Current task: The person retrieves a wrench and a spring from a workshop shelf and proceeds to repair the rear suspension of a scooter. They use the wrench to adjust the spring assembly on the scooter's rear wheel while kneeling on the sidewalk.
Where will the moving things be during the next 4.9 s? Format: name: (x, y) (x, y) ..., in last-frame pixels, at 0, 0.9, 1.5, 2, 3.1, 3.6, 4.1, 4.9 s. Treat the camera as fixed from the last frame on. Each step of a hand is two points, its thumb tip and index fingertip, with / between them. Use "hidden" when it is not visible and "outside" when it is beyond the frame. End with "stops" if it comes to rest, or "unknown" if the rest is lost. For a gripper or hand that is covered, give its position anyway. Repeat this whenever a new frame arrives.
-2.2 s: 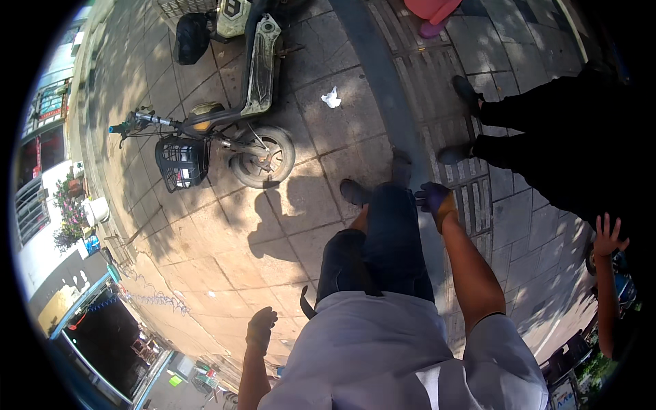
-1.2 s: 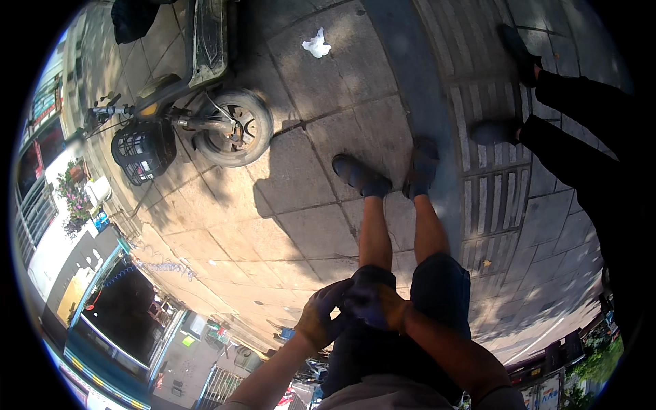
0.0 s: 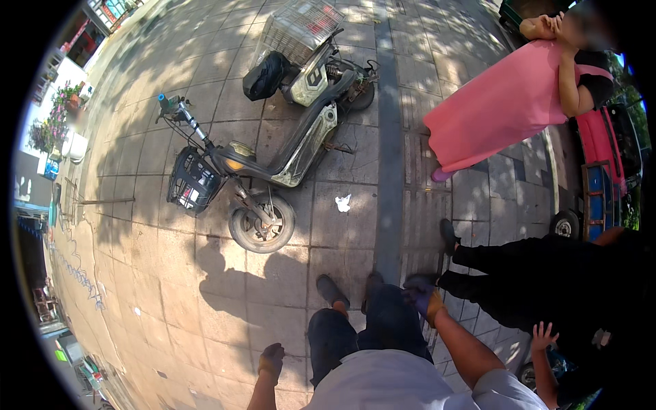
left hand: (282, 351)/(281, 346) (288, 323)/(284, 315) (293, 315)/(289, 309) (299, 326)/(295, 320) (308, 349)/(306, 344) (326, 369)/(323, 366) (249, 391)/(252, 388) (153, 376)/(156, 376)
right hand: (410, 292)/(404, 286) (433, 250)/(428, 242) (431, 246)/(428, 240) (432, 245)/(428, 242) (434, 235)/(427, 232) (358, 198)/(358, 199) (290, 203)/(300, 204) (118, 262)/(121, 264)

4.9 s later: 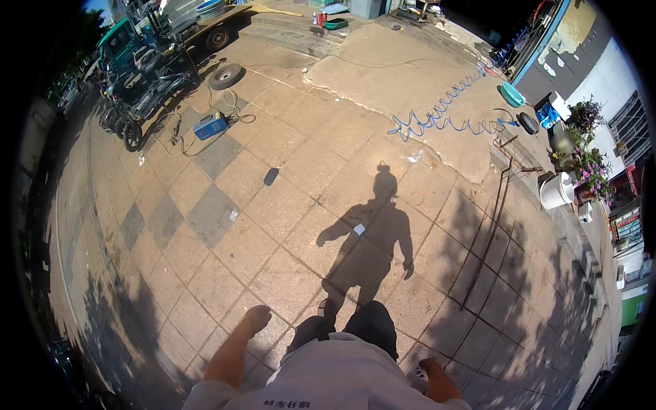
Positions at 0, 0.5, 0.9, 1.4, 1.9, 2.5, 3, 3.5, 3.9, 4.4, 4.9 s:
left hand: (270, 315)/(268, 309) (299, 226)/(300, 226) (319, 148)/(316, 153) (351, 49)/(350, 51) (375, 32)/(373, 36) (431, 0)/(431, 3) outside outside outside outside outside
right hand: (419, 360)/(415, 364) (420, 170)/(418, 174) (422, 124)/(421, 127) (432, 96)/(432, 99) (429, 22)/(429, 24) (458, 35)/(458, 35) outside (485, 17)/(485, 18) (480, 16)/(479, 16) (498, 9)/(497, 10) (503, 1)/outside

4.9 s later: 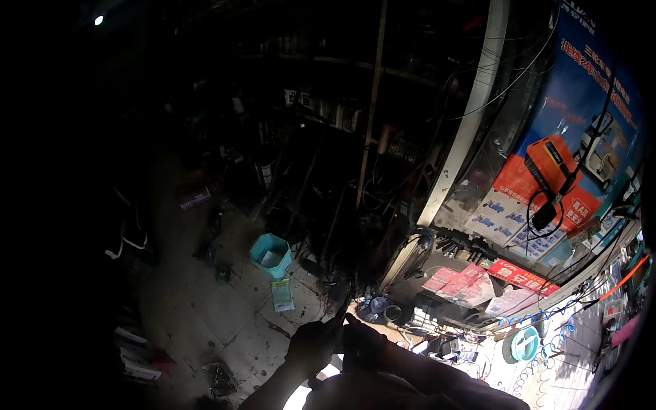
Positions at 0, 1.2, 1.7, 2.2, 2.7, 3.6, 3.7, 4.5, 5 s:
metal pliers: (339, 317) (414, 124) (410, 116) (409, 124) (405, 120) (407, 119) (406, 119) (410, 116) (409, 114)
left hand: (332, 343)/(339, 327) (242, 265)/(245, 265) (261, 242)/(266, 238) (240, 257)/(243, 255) (251, 286)/(248, 286) (255, 240)/(257, 240) (254, 235)/(257, 236) (269, 220)/(273, 224) (270, 240)/(272, 244)
right hand: (349, 319)/(329, 332) (406, 125)/(415, 121) (403, 128)/(409, 123) (400, 131)/(409, 131) (398, 120)/(408, 116) (402, 119)/(411, 116) (402, 118)/(411, 114) (405, 125)/(409, 123) (405, 124)/(410, 120)

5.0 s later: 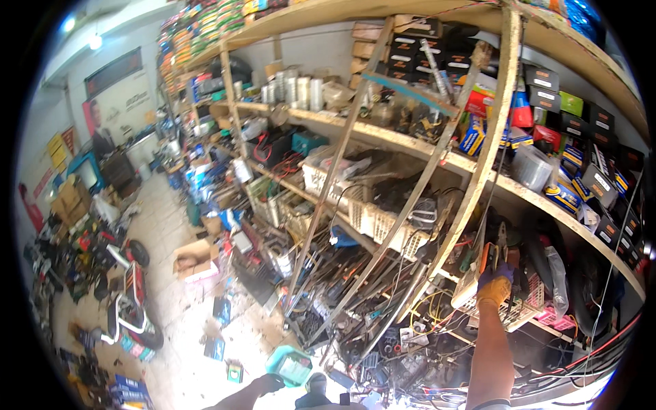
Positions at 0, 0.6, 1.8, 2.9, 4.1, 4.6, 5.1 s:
metal pliers: (501, 248) (492, 246) (294, 237) (319, 115) hidden hidden hidden
left hand: (283, 381)/(285, 381) outside (182, 350)/(187, 351) (257, 121)/(264, 109) (406, 84)/(419, 80) (405, 90)/(416, 86) (404, 86)/(413, 84)
right hand: (493, 266)/(501, 259) (498, 249)/(508, 236) (280, 245)/(285, 243) (322, 129)/(327, 124) (314, 128)/(318, 131) (313, 126)/(315, 125) (306, 128)/(310, 120)

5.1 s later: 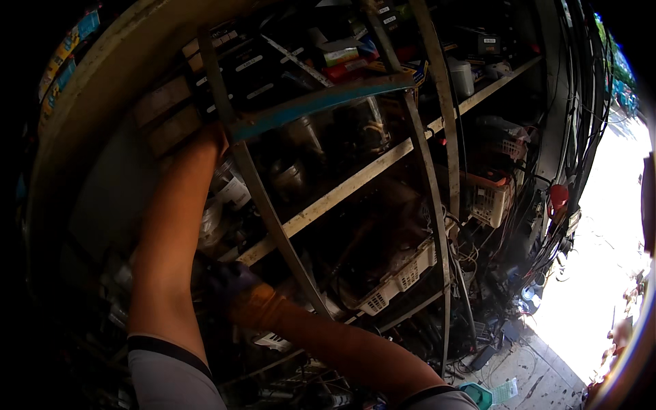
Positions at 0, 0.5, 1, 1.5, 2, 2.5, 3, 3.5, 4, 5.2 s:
metal pliers: hidden (207, 282) (202, 289) (198, 297) (203, 300) hidden hidden hidden hidden (199, 295)
left hand: (255, 133)/(261, 122) (260, 131)/(262, 124) (258, 127)/(258, 123) (250, 104)/(250, 99) (238, 104)/(244, 99) (269, 117)/(272, 112) (269, 110)/(266, 110) (269, 111)/(266, 115) (264, 115)/(265, 114) (242, 119)/(234, 114)

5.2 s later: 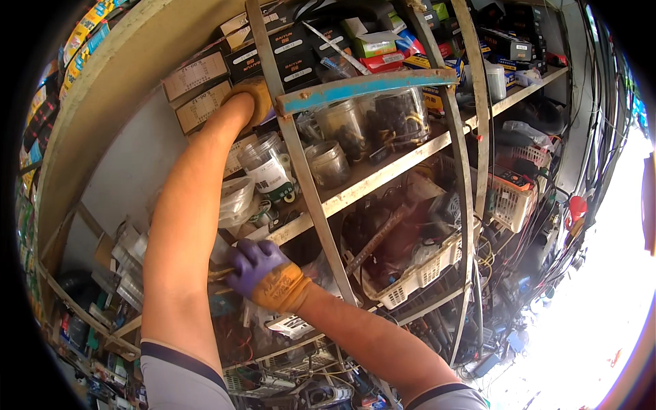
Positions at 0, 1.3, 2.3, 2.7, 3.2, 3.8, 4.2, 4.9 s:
metal pliers: (217, 275) (384, 372) hidden hidden hidden hidden hidden hidden
small metal valve stem: hidden outside outside (533, 383) (577, 347) hidden hidden hidden
left hand: (278, 100)/(269, 95) outside outside outside/(468, 409) (576, 344)/(572, 339) (602, 307)/(596, 304) (618, 264)/(614, 266) (621, 216)/(618, 218)
right hand: (241, 286)/(236, 278) (388, 390)/(391, 383) unknown

